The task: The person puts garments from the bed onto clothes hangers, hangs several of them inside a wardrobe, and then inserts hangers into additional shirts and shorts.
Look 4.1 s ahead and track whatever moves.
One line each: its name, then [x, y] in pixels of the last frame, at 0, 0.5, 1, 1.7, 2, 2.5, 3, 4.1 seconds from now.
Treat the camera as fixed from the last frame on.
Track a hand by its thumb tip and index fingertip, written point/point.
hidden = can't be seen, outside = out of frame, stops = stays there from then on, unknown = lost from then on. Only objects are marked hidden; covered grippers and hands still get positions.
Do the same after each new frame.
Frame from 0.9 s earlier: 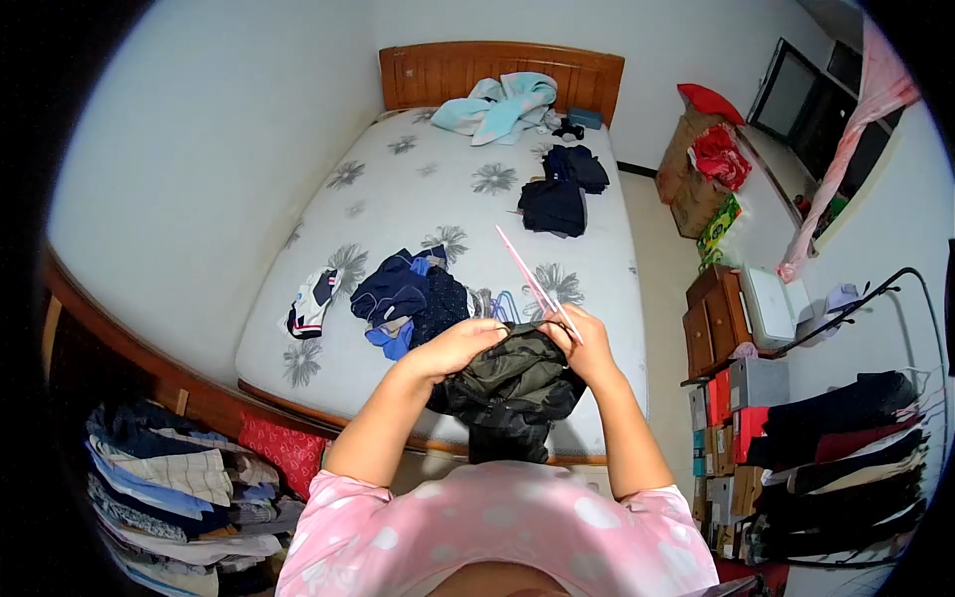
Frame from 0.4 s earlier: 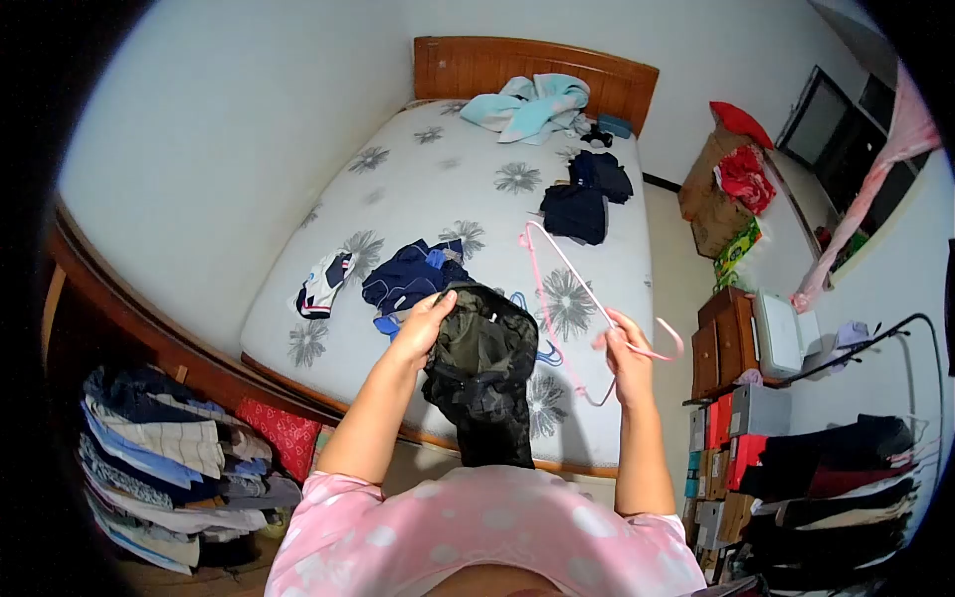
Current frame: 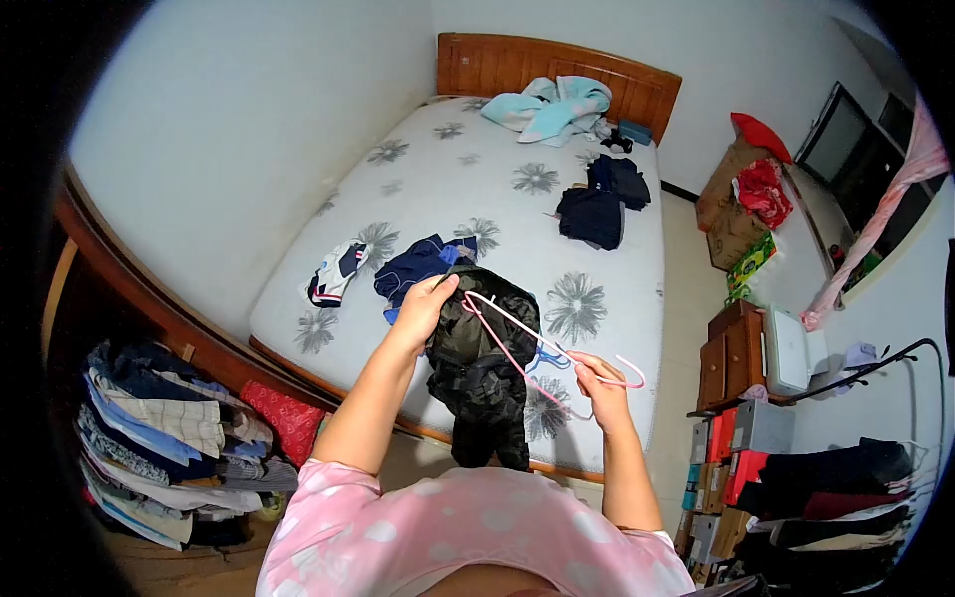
pink clothes hanger: [545, 355] [543, 371] [536, 355] [523, 372] [530, 407] [557, 380] [586, 388] [520, 352]
dark camouflage garment: [482, 363] [484, 370] [483, 366] [487, 359] [488, 384] [496, 403] [517, 398] [497, 373]
left hand: [456, 278]/[469, 287] [459, 283]/[468, 292] [460, 275]/[472, 282] [457, 271]/[469, 277] [530, 365]/[539, 349] [523, 365]/[526, 343] [498, 353]/[488, 334] [476, 309]/[465, 310]
right hand: [578, 367]/[571, 356] [571, 373]/[560, 362] [571, 375]/[563, 364] [551, 385]/[542, 374] [542, 364]/[544, 354] [557, 372]/[551, 362] [594, 377]/[587, 367] [597, 354]/[594, 350]

